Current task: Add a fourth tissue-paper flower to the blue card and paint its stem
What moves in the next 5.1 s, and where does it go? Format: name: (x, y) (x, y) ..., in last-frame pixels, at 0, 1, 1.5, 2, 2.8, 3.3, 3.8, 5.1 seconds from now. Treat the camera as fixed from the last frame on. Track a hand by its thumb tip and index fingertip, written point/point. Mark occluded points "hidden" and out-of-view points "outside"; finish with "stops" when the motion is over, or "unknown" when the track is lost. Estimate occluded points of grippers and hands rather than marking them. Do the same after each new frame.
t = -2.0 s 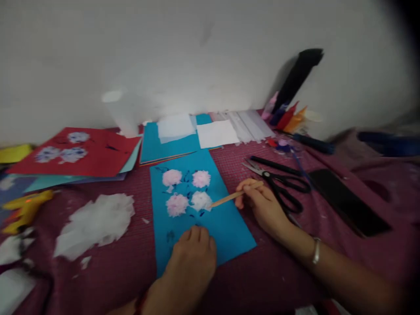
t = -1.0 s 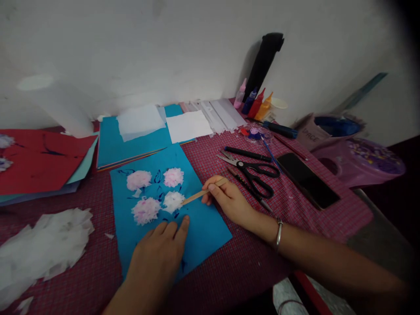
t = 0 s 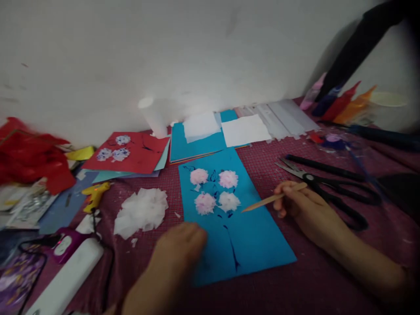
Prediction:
pointed wooden stick: (274, 198) (271, 204) (261, 209) (262, 205) (264, 211) (260, 214) (252, 227) (271, 204)
small white tissue piece: hidden (151, 190) (214, 207) (225, 219) (227, 210) (229, 210) (229, 208) hidden
left hand: (197, 234)/(199, 242) (157, 191)/(153, 193) (218, 205)/(215, 201) (224, 211)/(226, 219) (223, 202)/(224, 201) (229, 252)/(229, 241) (230, 257)/(228, 241) (122, 206)/(124, 201)
right hand: (283, 186)/(277, 193) (278, 194)/(278, 200) (265, 206)/(259, 211) (266, 203)/(259, 207) (267, 212)/(257, 217) (266, 217)/(254, 218) (261, 244)/(247, 236) (273, 199)/(270, 203)

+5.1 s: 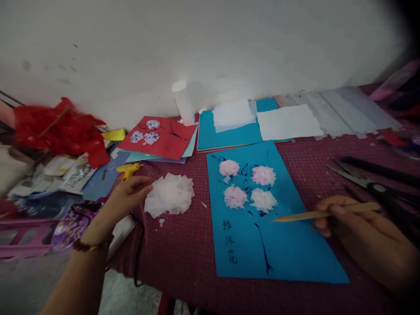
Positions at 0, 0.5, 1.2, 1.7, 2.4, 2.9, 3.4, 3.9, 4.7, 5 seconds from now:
pointed wooden stick: (323, 214) (326, 217) (331, 237) (322, 244) (333, 240) (330, 258) (328, 256) (334, 261) (323, 272) (329, 256)
small white tissue piece: (155, 187) (158, 185) (284, 242) (291, 244) (281, 240) (300, 254) (301, 253) (297, 255) (299, 275) (268, 253)
left hand: (153, 187)/(153, 182) (158, 185)/(154, 187) (293, 237)/(280, 241) (288, 226)/(292, 237) (278, 233)/(275, 239) (313, 258)/(295, 246) (298, 250)/(287, 236) (302, 260)/(291, 257) (307, 281)/(286, 258) (280, 259)/(269, 254)
right hand: (328, 208)/(321, 211) (329, 209)/(319, 213) (326, 260)/(319, 246) (314, 251)/(310, 252) (331, 247)/(319, 249) (311, 257)/(321, 270) (310, 256)/(319, 268) (310, 259)/(317, 269) (317, 284)/(326, 294) (330, 260)/(319, 260)

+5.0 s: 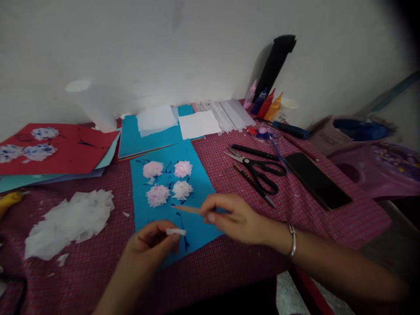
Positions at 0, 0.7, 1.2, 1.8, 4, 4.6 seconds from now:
pointed wooden stick: (207, 213) (208, 188) (206, 185) (213, 187) (213, 190) (206, 193)
small white tissue piece: (175, 232) (174, 220) (177, 220) (185, 197) hidden hidden
small white tissue piece: hidden hidden hidden hidden (21, 253) (172, 216)
left hand: (183, 232)/(178, 233) (172, 218)/(172, 226) (175, 213)/(177, 222) (180, 196)/(176, 203) (24, 245)/(17, 250) (167, 208)/(167, 217)
right hand: (207, 215)/(202, 219) (209, 185)/(205, 189) (205, 185)/(200, 187) (213, 184)/(210, 188) (214, 183)/(209, 190) (205, 195)/(198, 197)

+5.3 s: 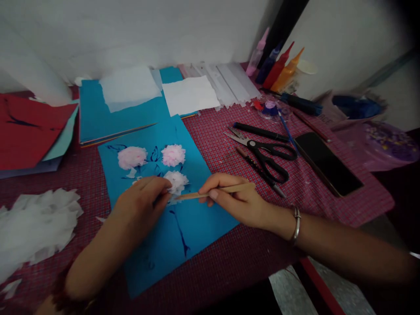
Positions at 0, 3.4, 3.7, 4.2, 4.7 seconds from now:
pointed wooden stick: (214, 192) (205, 195) (208, 199) (219, 191) (219, 191)
left hand: (167, 191)/(169, 191) (171, 244)/(179, 231) (185, 239)/(180, 230) (68, 293)/(93, 268) (23, 230)/(27, 233)
right hand: (209, 192)/(202, 196) (202, 198)/(191, 199) (204, 201)/(196, 200) (212, 195)/(205, 194) (211, 194)/(204, 196)

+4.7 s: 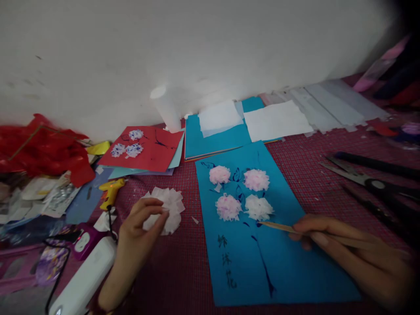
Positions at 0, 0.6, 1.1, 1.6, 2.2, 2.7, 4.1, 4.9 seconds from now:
pointed wooden stick: (322, 237) (332, 254) (333, 258) (348, 228) (314, 219) (318, 220) (313, 217) (344, 223)
small white tissue piece: (165, 211) (276, 268) (299, 269) (242, 239) (249, 244) (257, 258) (286, 281) (267, 220)
left hand: (167, 211)/(167, 214) (272, 255)/(267, 256) (305, 273)/(286, 257) (246, 243)/(235, 240) (251, 243)/(248, 246) (252, 256)/(257, 251) (269, 256)/(280, 242) (257, 211)/(269, 192)
right hand: (310, 236)/(295, 234) (324, 275)/(314, 261) (316, 279)/(329, 273) (357, 218)/(308, 219) (305, 218)/(295, 226) (305, 215)/(297, 223) (304, 217)/(295, 224) (328, 213)/(319, 221)

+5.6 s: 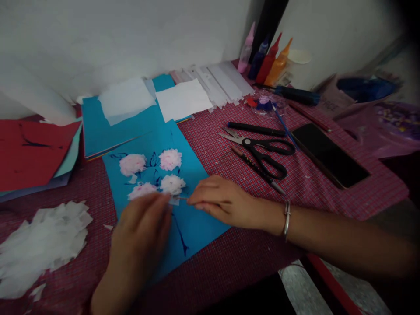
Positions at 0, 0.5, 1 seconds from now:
pointed wooden stick: (195, 202) (206, 224) (204, 224)
left hand: (169, 212)/(172, 198) (183, 250)/(191, 236) unknown
right hand: (197, 209)/(188, 211) (202, 237)/(189, 227) (200, 236)/(189, 223)

